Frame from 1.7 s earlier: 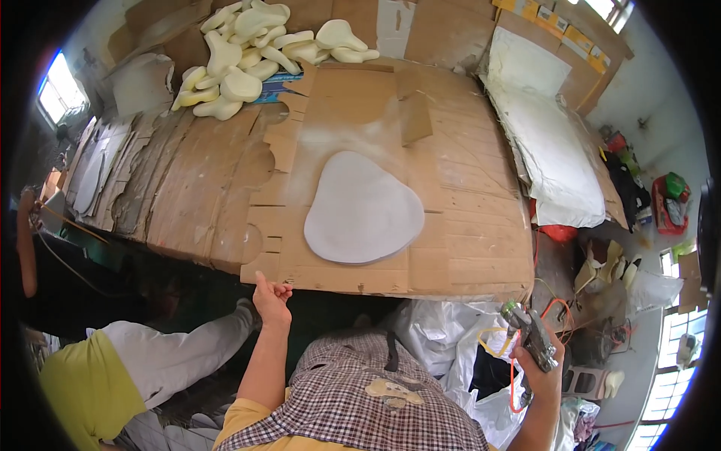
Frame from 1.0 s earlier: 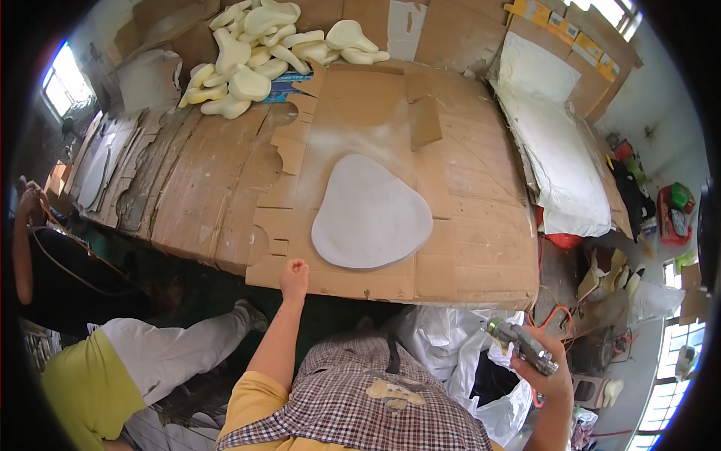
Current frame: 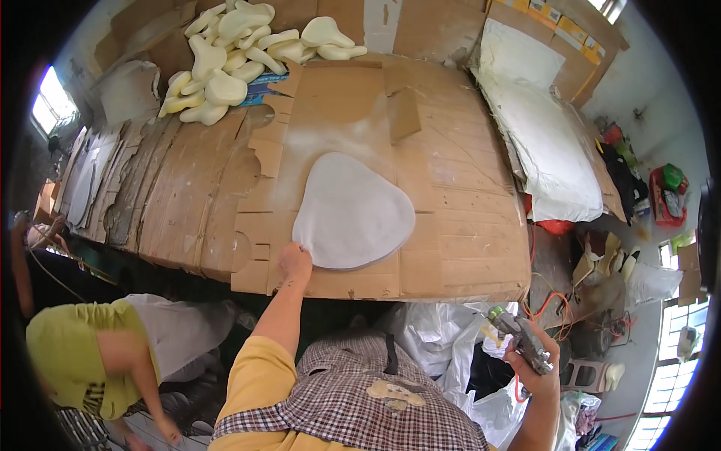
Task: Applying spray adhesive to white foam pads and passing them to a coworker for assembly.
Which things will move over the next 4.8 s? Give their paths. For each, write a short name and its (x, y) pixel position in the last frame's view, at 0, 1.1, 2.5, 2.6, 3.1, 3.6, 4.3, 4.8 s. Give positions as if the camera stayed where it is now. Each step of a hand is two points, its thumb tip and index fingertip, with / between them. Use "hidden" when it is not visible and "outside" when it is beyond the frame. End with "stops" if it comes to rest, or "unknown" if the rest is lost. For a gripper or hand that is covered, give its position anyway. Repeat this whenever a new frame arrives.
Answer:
metal spray gun with green nozzle: (524, 339) (518, 345) (528, 334) (530, 342) (494, 346) (522, 319) (520, 334) (512, 326)
white saddle-shaped pad: (353, 214) (355, 208) (122, 292) (122, 292) hidden hidden hidden hidden
left hand: (304, 251)/(299, 248) (310, 222)/(305, 205) (216, 287)/(217, 278) (222, 284)/(222, 274) (215, 281)/(211, 273) (206, 281)/(203, 274) (278, 259)/(275, 252) (305, 255)/(300, 249)
right hand: (509, 358)/(515, 328) (506, 366)/(508, 337) (511, 350)/(519, 318) (513, 358)/(523, 327) (477, 366)/(480, 334) (506, 338)/(511, 307) (508, 357)/(513, 323) (506, 342)/(507, 311)

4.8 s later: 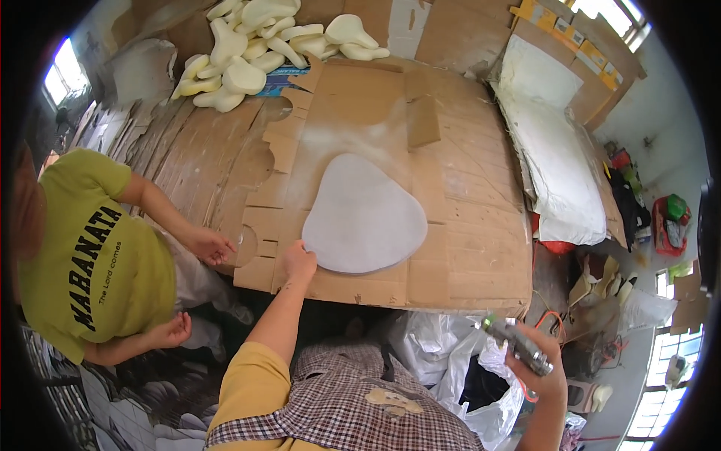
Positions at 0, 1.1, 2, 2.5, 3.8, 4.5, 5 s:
metal spray gun with green nozzle: (518, 344) (511, 369) (517, 356) (482, 359) (530, 374) (520, 347) (486, 357)
white saddle-shaped pad: (363, 218) (362, 217) (359, 191) (195, 261) hidden hidden hidden
left hand: (311, 254)/(306, 247) (314, 241)/(309, 240) (327, 202)/(321, 180) (189, 254)/(171, 218) (247, 288)/(264, 292) (257, 292)/(266, 294) (275, 288)/(281, 291)
right hand: (512, 359)/(515, 329) (497, 387)/(503, 359) (502, 373)/(513, 341) (469, 376)/(475, 347) (510, 388)/(524, 358) (503, 364)/(512, 334) (465, 379)/(470, 348)

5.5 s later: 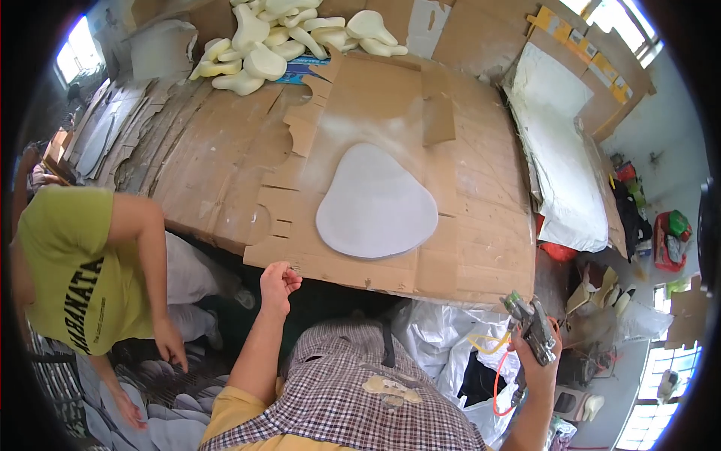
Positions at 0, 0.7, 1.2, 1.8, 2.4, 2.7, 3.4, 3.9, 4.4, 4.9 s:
metal spray gun with green nozzle: (533, 327) (520, 321) (533, 321) (537, 334) (488, 275) (455, 257) (487, 308) (511, 352) (500, 363) (530, 353)
white saddle-shaped pad: (375, 205) (375, 205) (381, 198) (380, 201) (365, 198) (185, 268) hidden hidden hidden hidden
left hand: (284, 263)/(287, 267) (321, 235)/(317, 228) (323, 231)/(320, 226) (338, 233)/(332, 226) (364, 172)/(355, 152) (237, 213)/(229, 183) (158, 335)/(104, 342) (237, 272)/(257, 279) (266, 261)/(281, 273) (283, 253)/(294, 258)
right hand: (517, 341)/(526, 315) (509, 339)/(511, 311) (517, 340)/(523, 314) (521, 349)/(529, 324) (494, 299)/(494, 286) (466, 284)/(461, 277) (482, 321)/(494, 281) (498, 368)/(506, 335) (486, 380)/(494, 345) (517, 365)/(527, 337)

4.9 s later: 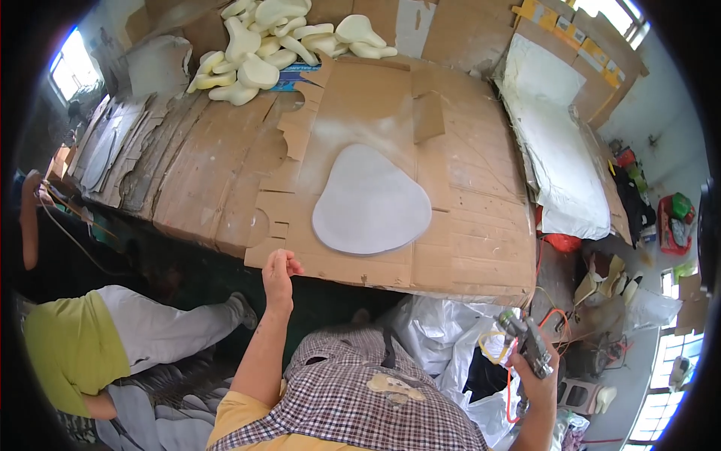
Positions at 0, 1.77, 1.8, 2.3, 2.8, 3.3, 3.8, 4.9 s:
metal spray gun with green nozzle: (527, 342) (523, 316) (525, 310) (517, 311) (510, 335) (503, 337) (523, 345) (517, 327)
white saddle-shaped pad: (371, 203) (373, 202) (373, 201) (373, 197) (305, 176) (188, 247) (188, 256) (113, 329)
left hand: (280, 251)/(291, 256) (323, 229)/(322, 227) (324, 229)/(323, 226) (346, 217)/(338, 204) (257, 165)/(244, 143) (149, 233)/(139, 222) (141, 252)/(132, 243) (299, 239)/(296, 231)
right hand: (514, 355)/(524, 326) (510, 336)/(517, 303) (510, 328)/(518, 297) (503, 333)/(507, 303) (501, 355)/(501, 325) (490, 360)/(494, 325) (510, 365)/(516, 333) (505, 345)/(510, 313)

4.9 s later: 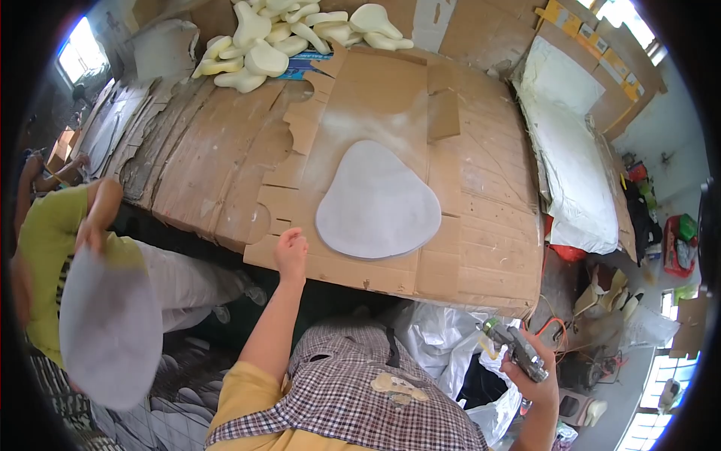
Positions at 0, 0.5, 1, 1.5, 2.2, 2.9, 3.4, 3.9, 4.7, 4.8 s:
metal spray gun with green nozzle: (518, 350) (523, 353) (494, 295) (453, 211) hidden hidden hidden hidden (543, 326) (537, 342)
white saddle-shaped pad: (377, 204) (377, 204) (379, 202) (383, 168) (372, 167) (331, 125) (177, 355) (175, 349) outside hidden
left hand: (302, 237)/(299, 229) (328, 235)/(324, 229) (335, 233)/(332, 232) (335, 211)/(332, 209) (331, 226)/(329, 220) (307, 136)/(308, 137) (178, 277)/(180, 279) (168, 308)/(169, 304) (276, 254)/(296, 274) (278, 256)/(297, 275)
right hand: (505, 366)/(513, 334) (508, 372)/(518, 341) (494, 326)/(497, 302) (452, 215)/(459, 200) (444, 214)/(451, 206) (444, 215)/(449, 200) (429, 231)/(433, 214) (441, 263)/(441, 248) (531, 343)/(537, 309) (525, 360)/(529, 325)

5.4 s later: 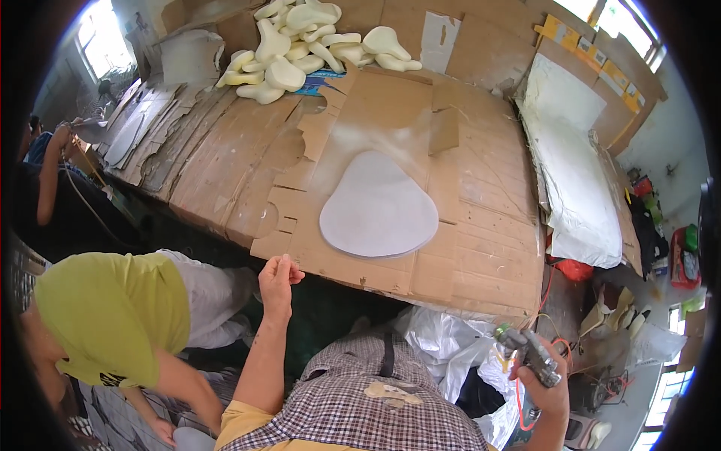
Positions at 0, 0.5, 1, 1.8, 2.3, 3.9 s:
metal spray gun with green nozzle: (531, 353) (530, 305) (525, 297) (513, 333) (518, 332) (506, 307)
white saddle-shaped pad: (377, 209) (377, 209) (377, 209) (380, 205) (379, 206) (171, 170)
left hand: (284, 255)/(293, 266) (290, 264)/(293, 266) (311, 246)/(310, 245) (330, 236)/(326, 234) (334, 237)/(326, 228) (152, 276)/(156, 258)
right hand: (517, 372)/(525, 337) (515, 319)/(524, 288) (511, 321)/(518, 286) (501, 352)/(509, 318) (505, 351)/(514, 321) (498, 321)/(504, 294)

